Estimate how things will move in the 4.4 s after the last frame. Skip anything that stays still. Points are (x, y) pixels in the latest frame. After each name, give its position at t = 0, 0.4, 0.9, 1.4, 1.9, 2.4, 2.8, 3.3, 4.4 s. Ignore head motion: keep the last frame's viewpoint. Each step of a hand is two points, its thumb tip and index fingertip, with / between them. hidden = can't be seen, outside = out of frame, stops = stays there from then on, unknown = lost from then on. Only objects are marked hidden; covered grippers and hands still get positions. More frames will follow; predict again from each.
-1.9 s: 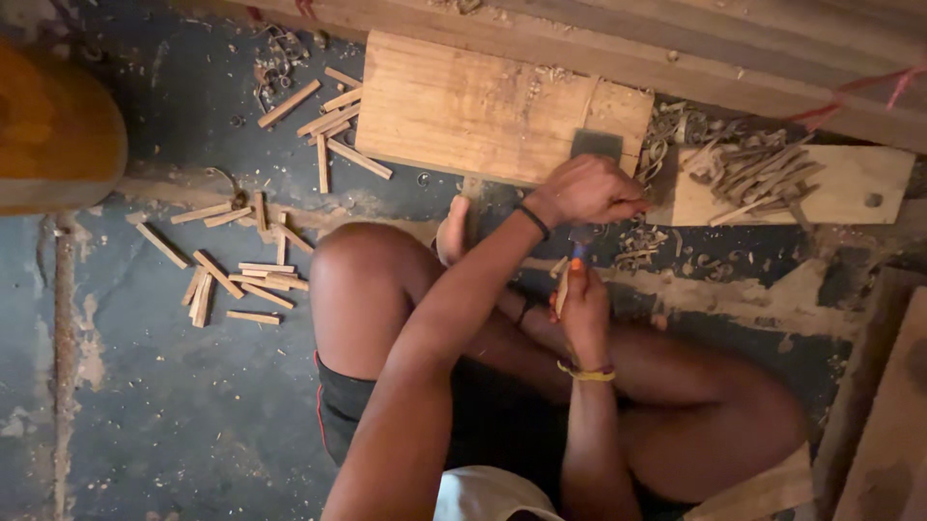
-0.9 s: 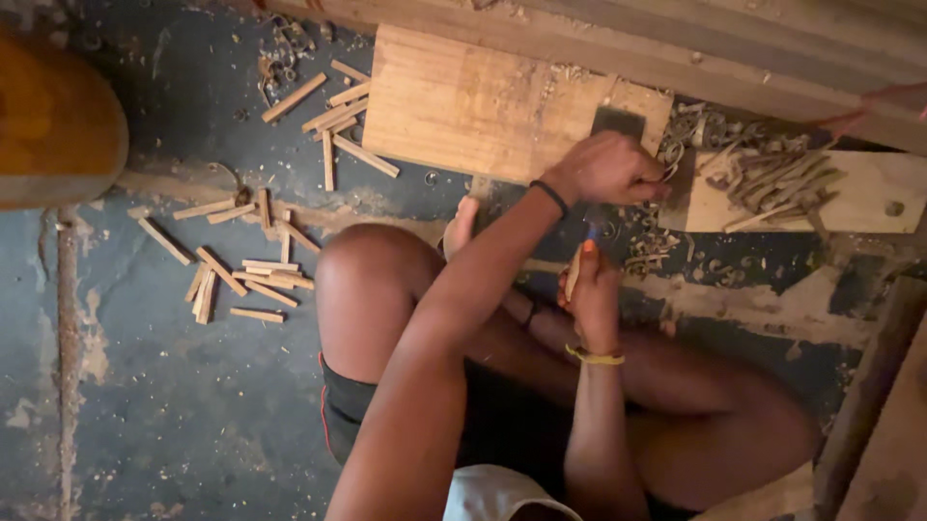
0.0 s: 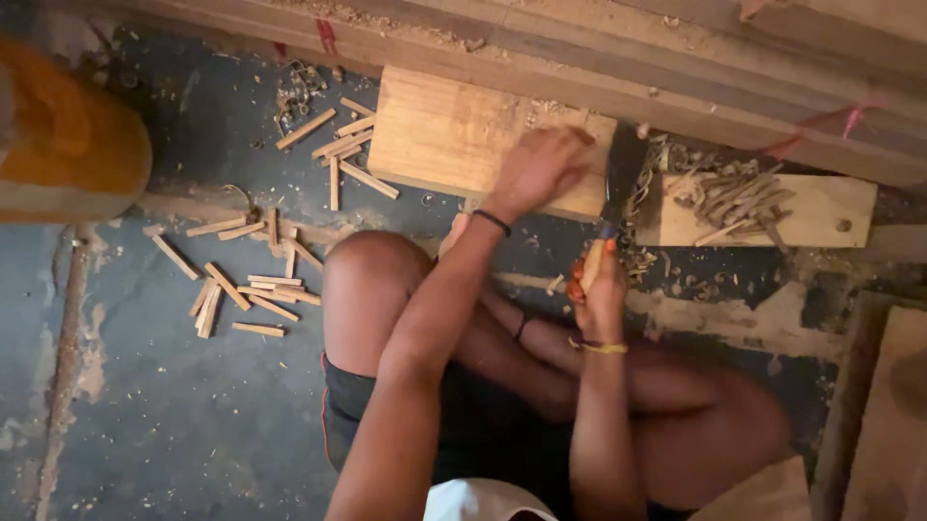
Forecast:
metal scraper with wooden handle: (611, 211) (602, 247) (603, 247) (601, 246) (581, 240) (574, 233) (575, 215) (586, 182) (607, 243)
left hand: (591, 171)/(590, 148) (568, 170)/(573, 141) (578, 163)/(561, 139) (573, 163)/(566, 119) (636, 252)/(616, 235) (628, 227)/(608, 223) (624, 210)/(620, 208) (640, 176)/(618, 171) (568, 161)/(561, 140)
right hand: (613, 242)/(588, 256) (592, 278)/(582, 295) (594, 281)/(584, 293) (608, 281)/(583, 291) (592, 278)/(572, 293) (583, 269)/(561, 289) (575, 251)/(556, 265) (584, 214)/(566, 237) (595, 273)/(585, 288)

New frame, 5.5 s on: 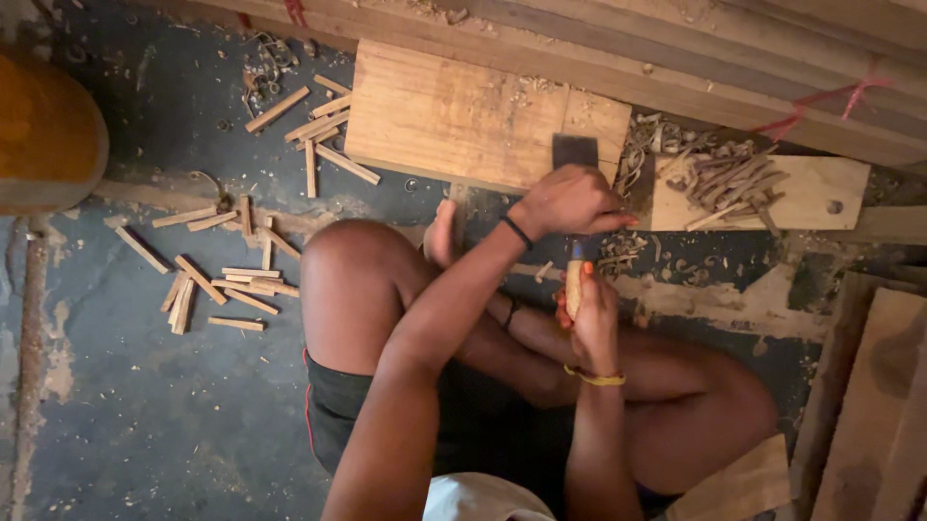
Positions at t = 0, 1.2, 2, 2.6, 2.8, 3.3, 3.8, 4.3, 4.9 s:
metal scraper with wooden handle: (577, 227) (573, 176) (583, 224) (582, 223) (581, 222) (566, 220) (580, 215) stops
left hand: (630, 226)/(609, 218) (621, 151)/(616, 148) (638, 219)/(627, 211) (635, 216)/(615, 210) (634, 216)/(616, 213) (617, 208)/(609, 207) (625, 200)/(630, 198) (629, 206)/(628, 204) (626, 205)/(614, 203)
right hand: (589, 264)/(562, 277) (572, 209)/(553, 231) (596, 257)/(578, 278) (592, 257)/(577, 276) (593, 255)/(576, 278) (568, 253)/(549, 273) (587, 251)/(576, 269) (579, 251)/(568, 279) (572, 247)/(559, 276)

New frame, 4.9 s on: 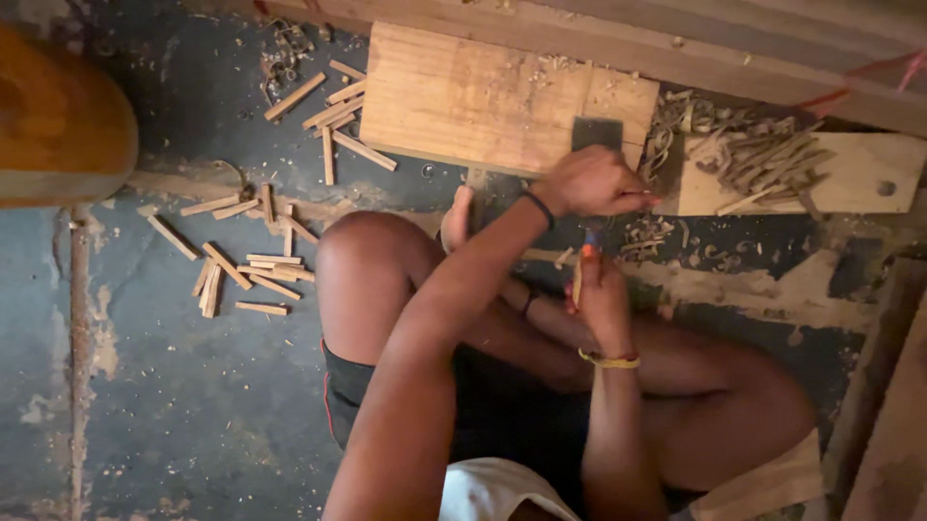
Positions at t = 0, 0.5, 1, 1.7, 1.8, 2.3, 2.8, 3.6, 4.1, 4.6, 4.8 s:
metal scraper with wooden handle: (592, 214) (592, 215) (596, 200) (597, 171) (591, 159) (639, 203) (599, 226) (594, 216) (592, 198) (605, 171) (600, 175)
left hand: (650, 204)/(637, 200) (650, 199)/(631, 200) (649, 194)/(643, 195) (658, 154)/(634, 152) (655, 158)/(628, 155) (710, 220)/(672, 209) (655, 227)/(649, 219) (651, 213)/(637, 212) (645, 199)/(642, 198) (661, 171)/(640, 168) (655, 180)/(641, 174)
right hand: (591, 246)/(576, 275) (588, 244)/(573, 272) (591, 233)/(571, 260) (591, 204)/(573, 226) (589, 199)/(572, 214) (639, 244)/(610, 261) (607, 259)/(590, 285) (593, 253)/(577, 280) (586, 234)/(568, 262) (594, 204)/(577, 230) (596, 206)/(575, 226)

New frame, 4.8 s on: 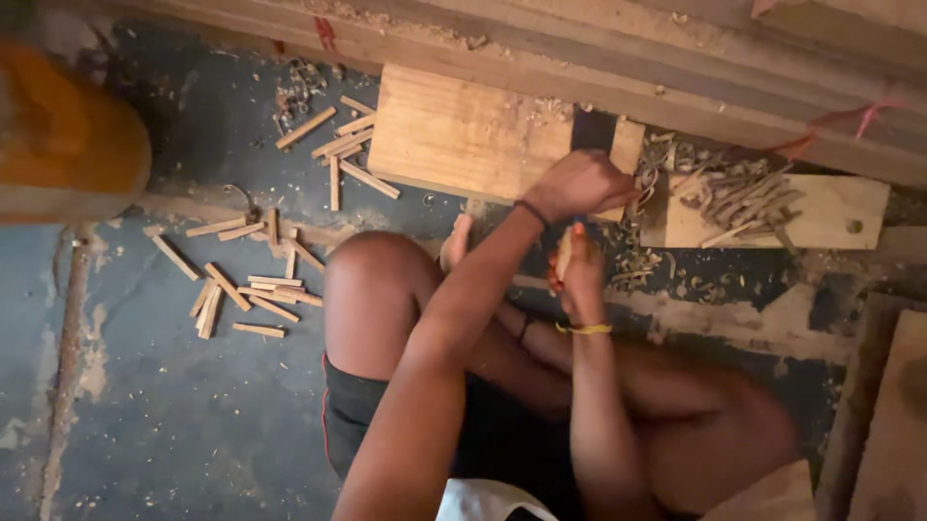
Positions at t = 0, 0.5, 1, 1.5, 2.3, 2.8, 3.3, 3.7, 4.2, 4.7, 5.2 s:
metal scraper with wooden handle: (584, 197) (602, 253) (611, 255) (587, 252) (574, 243) (578, 215) (585, 194) (653, 227) (605, 241) (591, 241) (594, 235)
thin wooden stick: (567, 132) (565, 138) (572, 138) (573, 127) (573, 127) (573, 127) (567, 127) (563, 127) (558, 127) (610, 142) (722, 190)
left hand: (633, 201)/(621, 196) (566, 176)/(564, 144) (565, 166)/(556, 147) (638, 255)/(629, 237) (627, 225)/(621, 220) (625, 205)/(622, 203) (637, 172)/(635, 170) (607, 201)/(606, 174) (558, 151)/(545, 134) (575, 153)/(580, 140) (676, 204)/(684, 186)
right hand: (581, 226)/(562, 246) (583, 283)/(573, 298) (599, 285)/(586, 301) (592, 289)/(574, 305) (576, 277)/(560, 300) (572, 251)/(555, 272) (580, 227)/(562, 249) (647, 260)/(616, 270) (602, 276)/(583, 293) (583, 273)/(564, 294) (574, 272)/(562, 287)

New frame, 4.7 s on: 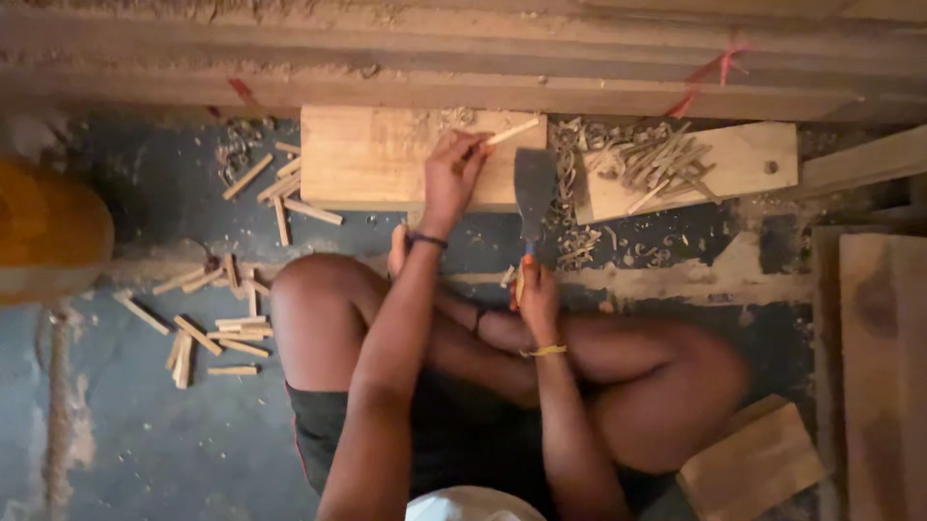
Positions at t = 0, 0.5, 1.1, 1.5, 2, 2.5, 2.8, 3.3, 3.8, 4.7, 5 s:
metal scraper with wooden handle: (532, 227) (535, 222) (534, 215) (535, 224) (579, 248) (661, 275) (556, 251) (488, 292) (491, 253) (493, 246) (496, 239)
thin wooden stick: (511, 132) (619, 155) hidden hidden hidden hidden hidden hidden hidden hidden hidden
thin wooden stick: (281, 221) (281, 221) (281, 221) (281, 221) (281, 221) (281, 221) (281, 221) (281, 221) hidden hidden (469, 149)
left hand: (486, 148)/(487, 136) (585, 175)/(586, 158) (712, 175)/(698, 154) (499, 160)/(484, 135) (510, 156)/(456, 121) (521, 197)/(519, 176) (264, 219)/(257, 214) (176, 281)/(168, 270) (251, 254)/(224, 246) (422, 185)/(405, 188) (468, 154)/(454, 157)
right hand: (530, 257)/(518, 282) (523, 259)/(517, 276) (521, 258)/(515, 275) (523, 257)/(520, 279) (571, 283)/(559, 292) (623, 311)/(616, 317) (528, 292)/(533, 300) (484, 322)/(482, 331) (478, 287)/(480, 295) (491, 279)/(486, 288) (483, 272)/(482, 284)

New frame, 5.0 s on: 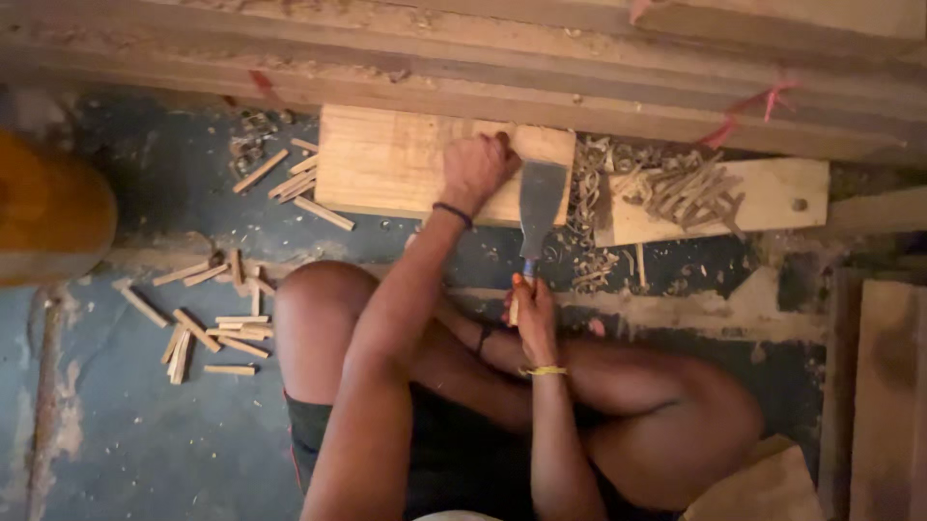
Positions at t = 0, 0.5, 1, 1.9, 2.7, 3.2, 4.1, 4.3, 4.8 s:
metal scraper with wooden handle: (533, 243) (545, 237) (542, 256) (523, 258) (522, 240) (524, 223) (567, 255) (558, 265) (552, 265)
thin wooden stick: (510, 148) (516, 136) (507, 147) (516, 140) (516, 140) (516, 140) (496, 164) (500, 160) (504, 157)
left hand: (514, 154)/(498, 156) (509, 145)/(490, 144) (500, 183)/(499, 151) (571, 257)/(554, 245) (571, 231)/(546, 227) (573, 216)/(550, 213) (499, 203)/(492, 161) (496, 203)/(490, 163) (502, 198)/(496, 172)
right hand: (517, 277)/(515, 288) (535, 277)/(529, 282) (545, 292)/(531, 302) (535, 294)/(517, 305) (524, 277)/(512, 291) (526, 256)/(513, 273) (570, 287)/(547, 301) (562, 297)/(545, 312) (549, 293)/(540, 308)

